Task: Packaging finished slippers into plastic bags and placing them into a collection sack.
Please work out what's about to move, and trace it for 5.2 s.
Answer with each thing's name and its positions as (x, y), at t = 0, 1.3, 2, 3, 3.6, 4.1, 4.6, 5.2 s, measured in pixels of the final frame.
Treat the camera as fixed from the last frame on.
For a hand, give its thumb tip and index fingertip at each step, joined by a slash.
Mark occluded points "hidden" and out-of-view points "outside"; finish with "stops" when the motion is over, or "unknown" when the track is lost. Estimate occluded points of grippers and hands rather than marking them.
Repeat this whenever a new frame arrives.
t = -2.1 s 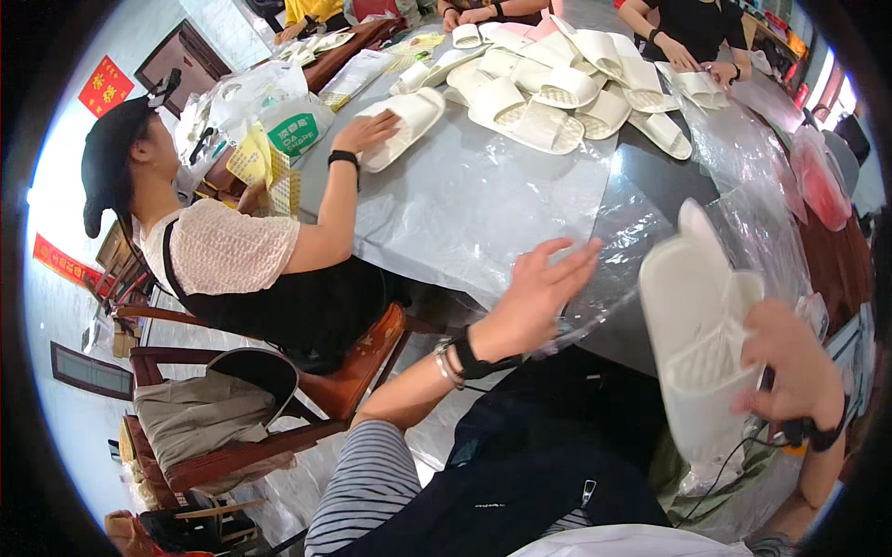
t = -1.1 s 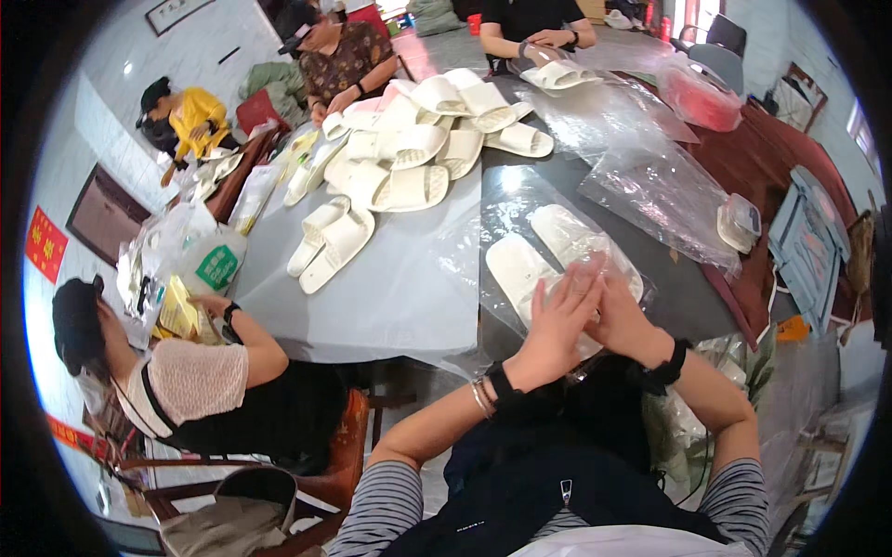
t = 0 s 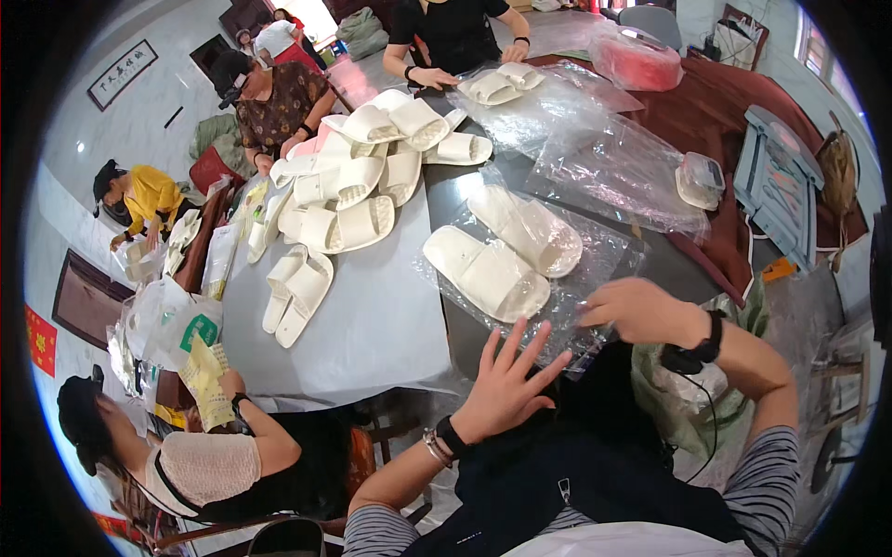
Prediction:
pair of cream slippers: (505, 253) (602, 326) (807, 343) (691, 340) hidden hidden hidden hidden
clear plastic bag: (527, 265) (595, 326) (792, 356) (692, 341) hidden hidden hidden hidden
clear plastic bag: (616, 174) (616, 174) (616, 174) (616, 174) (616, 174) (613, 176) (530, 233) (532, 216)
left hand: (544, 396)/(570, 351) (595, 393)/(613, 394) (642, 376)/(651, 345) (618, 381)/(653, 339) (646, 341)/(664, 320) (623, 211)/(626, 209) (505, 262)/(508, 255) (550, 334)/(520, 272)
right hand: (609, 320)/(580, 304) (672, 339)/(644, 331) (816, 401)/(809, 385) (714, 350)/(717, 351) (701, 340)/(701, 321) (682, 204)/(679, 164) (668, 218)/(655, 170) (555, 259)/(538, 260)

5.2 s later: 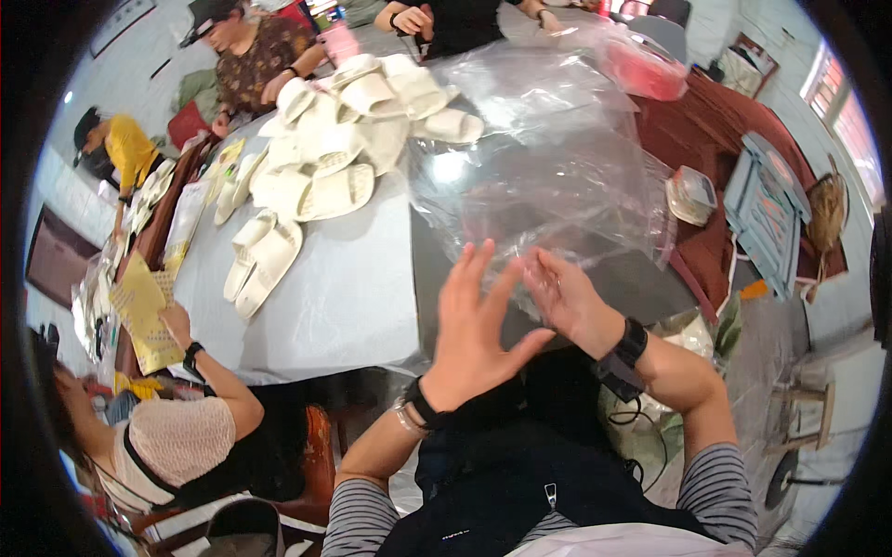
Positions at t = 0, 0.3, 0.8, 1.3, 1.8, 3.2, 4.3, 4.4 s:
clear plastic bag: (523, 202) (501, 240) (504, 261) (494, 239) (494, 239) (494, 239) (499, 254) (499, 253)
pair of cream slippers: (262, 260) (262, 260) (262, 260) (256, 270) (262, 318) (629, 246) (657, 360) (656, 364)
left hand: (535, 327)/(513, 258) (514, 331)/(487, 269) (497, 336)/(486, 294) (493, 349)/(484, 309) (483, 345)/(477, 306) (480, 343)/(484, 315) (481, 322)/(475, 322) (483, 323)/(476, 324)
right hand: (543, 249)/(525, 248) (512, 323)/(494, 338) (374, 266)/(365, 261) (264, 269)/(257, 266) (281, 294)/(271, 280) (625, 277)/(635, 245) (687, 384)/(687, 341) (687, 393)/(687, 348)

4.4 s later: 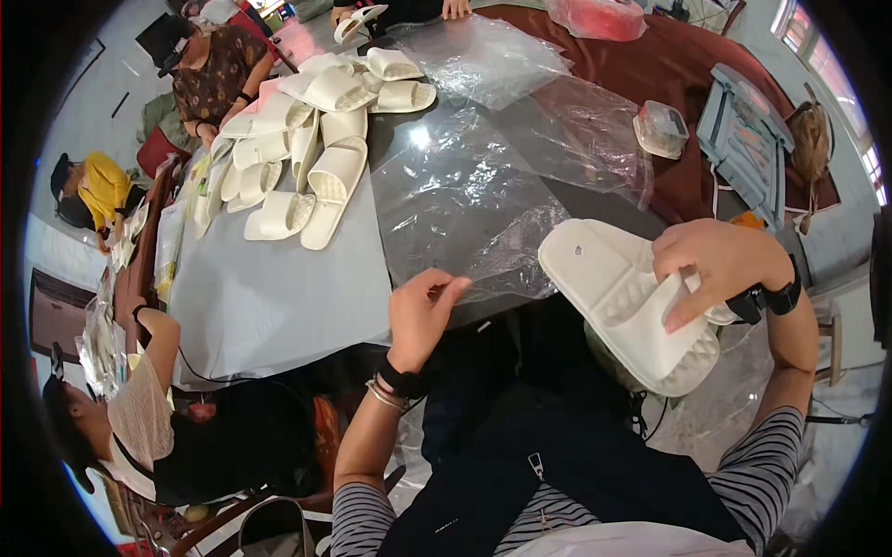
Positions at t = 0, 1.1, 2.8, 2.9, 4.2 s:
clear plastic bag: (467, 213) (450, 223) (491, 224) (493, 224) (584, 269)
pair of cream slippers: (634, 302) (554, 278) (489, 208) (489, 208) (578, 270)
left hand: (455, 284)/(449, 286) (460, 301)/(475, 230) (512, 359)/(550, 304) (513, 361)/(548, 307) (600, 329)/(619, 354)
right hand: (674, 330)/(668, 283) (557, 322)/(565, 283) (570, 299)/(561, 253) (579, 303)/(570, 262) (659, 266)/(628, 266)

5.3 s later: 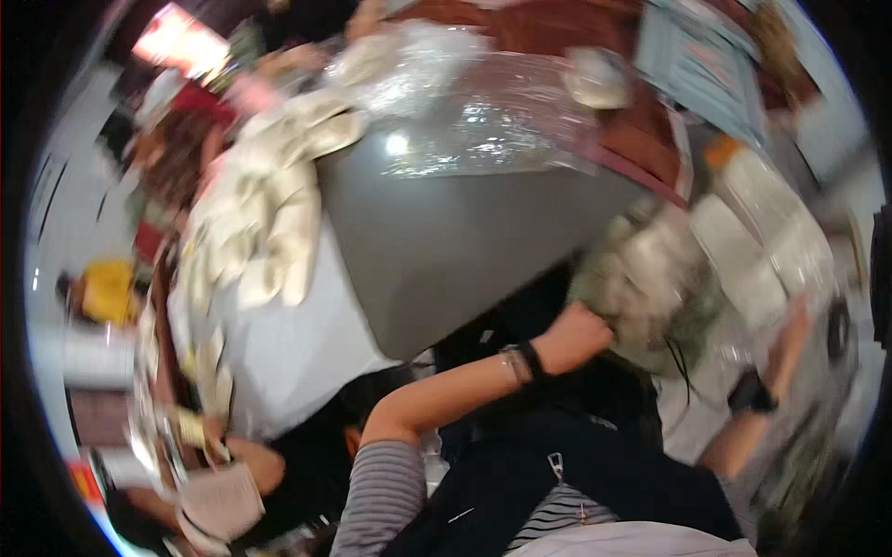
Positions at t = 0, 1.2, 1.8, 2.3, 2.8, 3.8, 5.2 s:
clear plastic bag: (764, 244) (649, 278) hidden hidden hidden hidden hidden
pair of cream slippers: (760, 237) (652, 278) hidden hidden hidden hidden hidden
clear plastic bag: (495, 123) (495, 123) (502, 117) (426, 254) (442, 276) (474, 304) (443, 251)
cream slipper: (297, 244) (297, 244) (297, 244) (297, 244) (299, 253) (395, 256) (428, 62)
cream slipper: hidden hidden (301, 172) (301, 172) (301, 172) (355, 179) (493, 36)
left hand: (589, 346)/(590, 345) (590, 363)/(599, 360) (548, 315)/(555, 283) (467, 298)/(460, 265) (487, 322)/(479, 287) (523, 402)/(526, 391) (461, 336)/(467, 325)
right hand: (795, 300)/(797, 284) (607, 318)/(590, 273) (567, 170)/(565, 165) (477, 362)/(476, 349) (311, 242)/(290, 217) (405, 220)/(383, 188) (468, 84)/(465, 43)

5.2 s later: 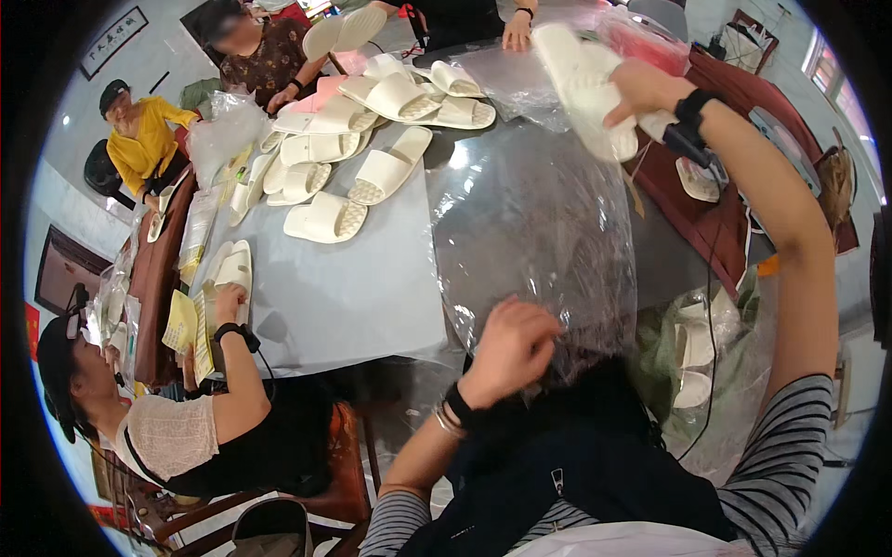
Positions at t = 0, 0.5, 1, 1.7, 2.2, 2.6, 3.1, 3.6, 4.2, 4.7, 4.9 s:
clear plastic bag: (537, 258) (482, 244) (496, 240) (473, 245) (489, 227) (536, 232) (550, 250) (565, 279) (730, 309) (689, 346) (692, 322)
cream slipper: (585, 91) (615, 291) (595, 315) (520, 292) (521, 277) (501, 250) (500, 252) (533, 308) (701, 331) (667, 367) (671, 342)
cream slipper: (634, 95) (634, 225) (619, 251) (539, 231) (545, 212) (539, 199) (537, 207) (582, 272) (752, 290) (696, 323) (693, 301)
left hand: (542, 338)/(552, 329) (513, 265)/(521, 252) (516, 291)/(557, 240) (508, 278)/(523, 234) (519, 283)/(524, 235) (596, 339)/(625, 283) (560, 356)/(572, 323) (522, 324)/(534, 334) (698, 424)/(717, 387) (638, 380)/(642, 382) (645, 376)/(648, 378)
right hand: (608, 125)/(614, 90) (677, 326)/(678, 270) (616, 344)/(617, 295) (577, 293)/(577, 272) (564, 268)/(564, 251) (546, 257)/(548, 233) (673, 293)/(647, 264) (615, 288)/(624, 280) (760, 360)/(747, 344) (696, 350)/(689, 347) (700, 314)/(711, 302)

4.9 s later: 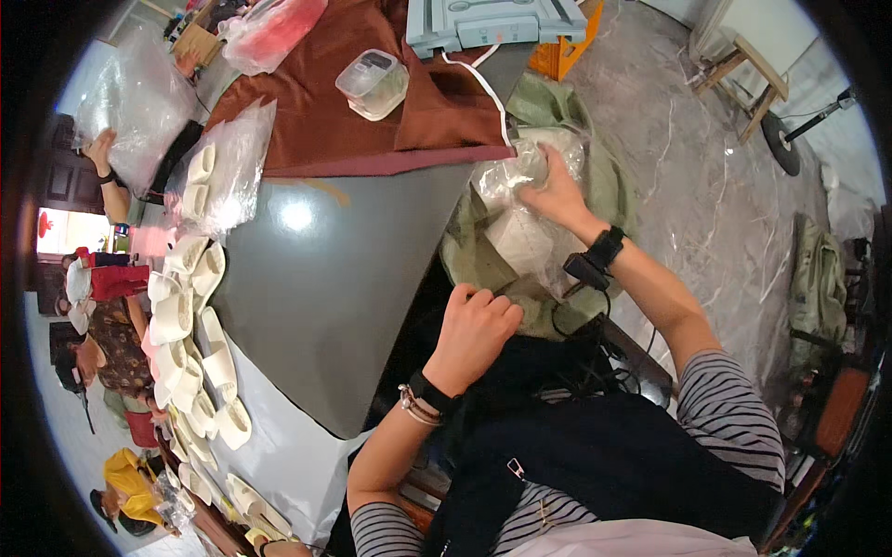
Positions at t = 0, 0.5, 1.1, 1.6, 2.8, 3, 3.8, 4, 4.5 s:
clear plastic bag: hidden hidden (200, 216) (229, 191) (303, 360) (258, 359) (255, 395) (264, 402) (264, 402)
cream slipper: (217, 352) (217, 352) (217, 352) (217, 352) (217, 352) (217, 352) (217, 352) (217, 352) (240, 359)
left hand: (502, 323)/(505, 324) (504, 335)/(501, 336) (393, 381)/(376, 351) (373, 418)/(360, 402) (317, 432)/(284, 437) (300, 434)/(268, 446) (363, 410)/(330, 392) (365, 409)/(345, 391) (376, 401)/(354, 394)
right hand: (521, 190)/(526, 161) (489, 208)/(489, 172) (297, 234)/(279, 222) (258, 183)/(253, 187) (298, 271)/(299, 258) (223, 268)/(219, 258) (347, 412)/(336, 406) (264, 414)/(252, 408) (244, 380)/(218, 358)

